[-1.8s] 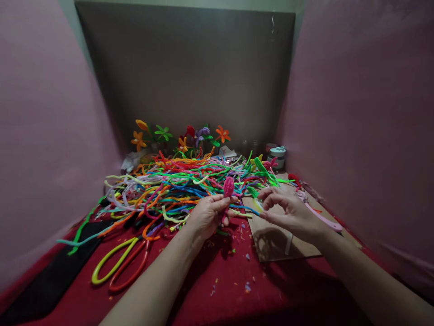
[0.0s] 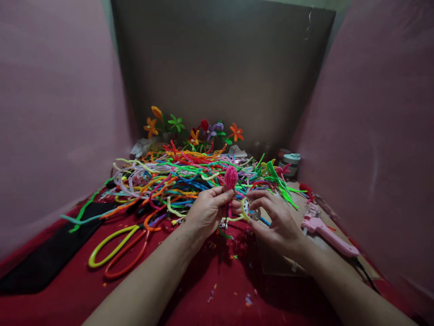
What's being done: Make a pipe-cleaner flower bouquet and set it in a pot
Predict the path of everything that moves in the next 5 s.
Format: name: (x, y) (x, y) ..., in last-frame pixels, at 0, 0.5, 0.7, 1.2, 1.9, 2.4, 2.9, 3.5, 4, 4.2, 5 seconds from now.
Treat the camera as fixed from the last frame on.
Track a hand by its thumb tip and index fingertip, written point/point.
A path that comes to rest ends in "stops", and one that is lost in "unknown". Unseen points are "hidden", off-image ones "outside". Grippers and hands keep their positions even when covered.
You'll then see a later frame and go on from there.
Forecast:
pink pipe-cleaner flower bud on wire stem: (231, 180) (233, 182) (234, 184) (237, 185) (238, 183) (240, 185) (242, 187) (239, 186) (250, 193) (252, 193) (254, 194)
left hand: (236, 193)/(235, 192) (238, 196)/(239, 195) (238, 198)/(241, 198) (242, 199)/(242, 196) (243, 198)/(244, 196) (244, 201)/(248, 198) (251, 200)/(251, 199) (245, 200)/(247, 200) (252, 206)/(252, 215) (256, 209)/(255, 212) (256, 209)/(250, 207)
right hand: (253, 218)/(250, 212) (253, 219)/(243, 199) (254, 220)/(243, 200) (253, 222)/(244, 200) (255, 215)/(247, 215) (256, 209)/(250, 209) (254, 211)/(249, 209) (261, 203)/(258, 210) (252, 206)/(252, 215) (253, 206)/(252, 216) (256, 208)/(251, 216)

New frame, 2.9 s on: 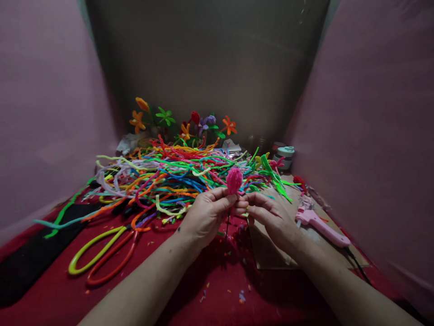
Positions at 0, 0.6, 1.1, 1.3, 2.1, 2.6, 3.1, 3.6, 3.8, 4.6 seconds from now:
pink pipe-cleaner flower bud on wire stem: (234, 182) (231, 182) (243, 188) (244, 189) (246, 190) (250, 197) (247, 192) (251, 198) (251, 198) (249, 192)
left hand: (243, 196)/(243, 195) (237, 196)/(240, 196) (244, 202)/(244, 211) (248, 205)/(247, 208) (249, 205)/(243, 203) (245, 206)/(244, 212) (242, 200)/(240, 213) (249, 208)/(245, 219) (249, 208)/(245, 225) (242, 213)/(242, 217)
right hand: (247, 207)/(242, 205) (254, 198)/(251, 206) (245, 202)/(244, 212) (245, 202)/(244, 212) (248, 204)/(243, 212) (246, 208)/(241, 221) (242, 210)/(239, 209) (243, 211)/(241, 210) (244, 211)/(242, 211) (245, 208)/(243, 202)

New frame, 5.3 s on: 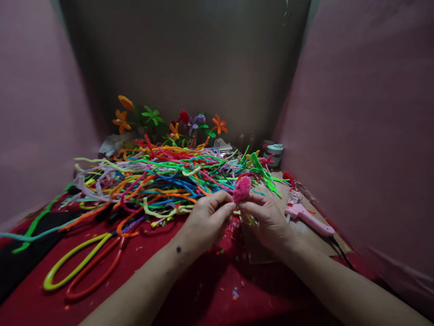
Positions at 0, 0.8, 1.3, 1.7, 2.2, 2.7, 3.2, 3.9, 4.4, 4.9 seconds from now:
pink pipe-cleaner flower bud on wire stem: (241, 190) (244, 191) (243, 190) (244, 189) (247, 189) (236, 180) (235, 179) (240, 183) (238, 184) (237, 179)
small tape roll with white core: (248, 219) (250, 218) (252, 217) (254, 216) (256, 214) (249, 209) (242, 205) hidden hidden hidden
left hand: (236, 205)/(237, 213) (237, 211)/(239, 214) (233, 205)/(236, 214) (239, 203)/(236, 215) (243, 204)/(243, 214) (233, 199)/(231, 211) (230, 197)/(231, 208) (231, 201)/(233, 213) (228, 203)/(227, 212) (230, 198)/(231, 209)
right hand: (238, 207)/(235, 199) (239, 207)/(237, 200) (235, 209)/(235, 199) (242, 205)/(241, 198) (242, 204)/(242, 203) (235, 196)/(231, 194) (231, 197)/(229, 195) (237, 204)/(236, 203) (233, 196)/(230, 194) (237, 195)/(228, 193)

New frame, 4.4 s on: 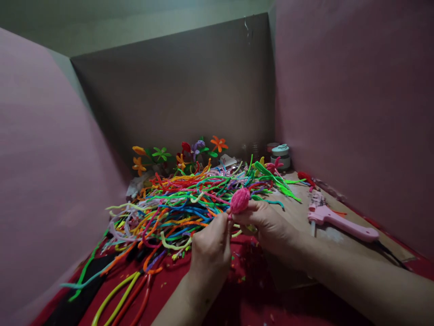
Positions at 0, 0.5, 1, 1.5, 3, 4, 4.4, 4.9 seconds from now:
pink pipe-cleaner flower bud on wire stem: (239, 202) (234, 199) (237, 196) (237, 196) (243, 188) (239, 192) (238, 195) (240, 200)
small tape roll with white core: hidden hidden hidden hidden (248, 213) (246, 218) (245, 221) hidden
left hand: (234, 224)/(235, 234) (232, 219)/(236, 232) (239, 225)/(240, 230) (234, 219)/(236, 225) (230, 215)/(227, 232) (221, 209)/(213, 231) (239, 223)/(237, 213) (230, 223)/(235, 230)
right hand: (234, 218)/(232, 215) (235, 217)/(228, 215) (235, 213)/(235, 213) (234, 214)/(228, 216) (243, 199)/(238, 199) (238, 206)/(239, 211) (236, 209)/(236, 212) (233, 214)/(229, 216)

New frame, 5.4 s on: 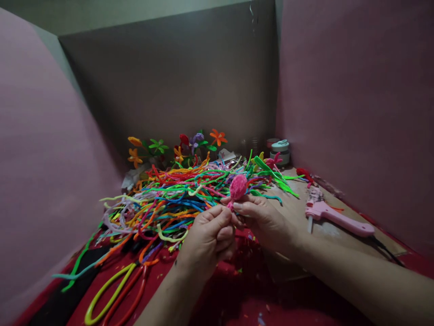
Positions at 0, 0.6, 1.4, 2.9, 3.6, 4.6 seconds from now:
pink pipe-cleaner flower bud on wire stem: (237, 189) (240, 192) (237, 196) (241, 181) (237, 187) (234, 187)
left hand: (231, 209)/(234, 223) (233, 216)/(238, 222) (230, 214)/(230, 225) (233, 194)/(235, 211) (229, 205)/(232, 217) (230, 207)/(232, 221)
right hand: (234, 209)/(231, 211) (232, 207)/(231, 207) (231, 214)/(227, 211) (233, 198)/(233, 197) (232, 209)/(230, 206) (231, 208)/(227, 207)

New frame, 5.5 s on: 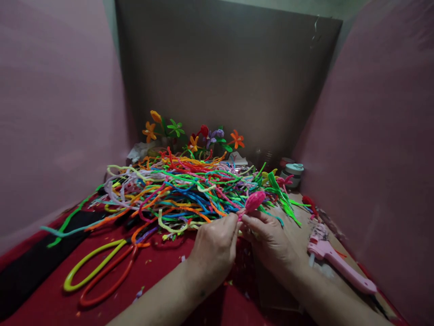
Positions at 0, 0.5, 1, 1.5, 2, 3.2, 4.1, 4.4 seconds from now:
left hand: (242, 227)/(243, 235) (245, 219)/(243, 232) (243, 227)/(242, 227) (238, 222)/(244, 230) (245, 224)/(249, 237) (237, 226)/(242, 227) (243, 221)/(244, 232) (243, 223)/(246, 236)

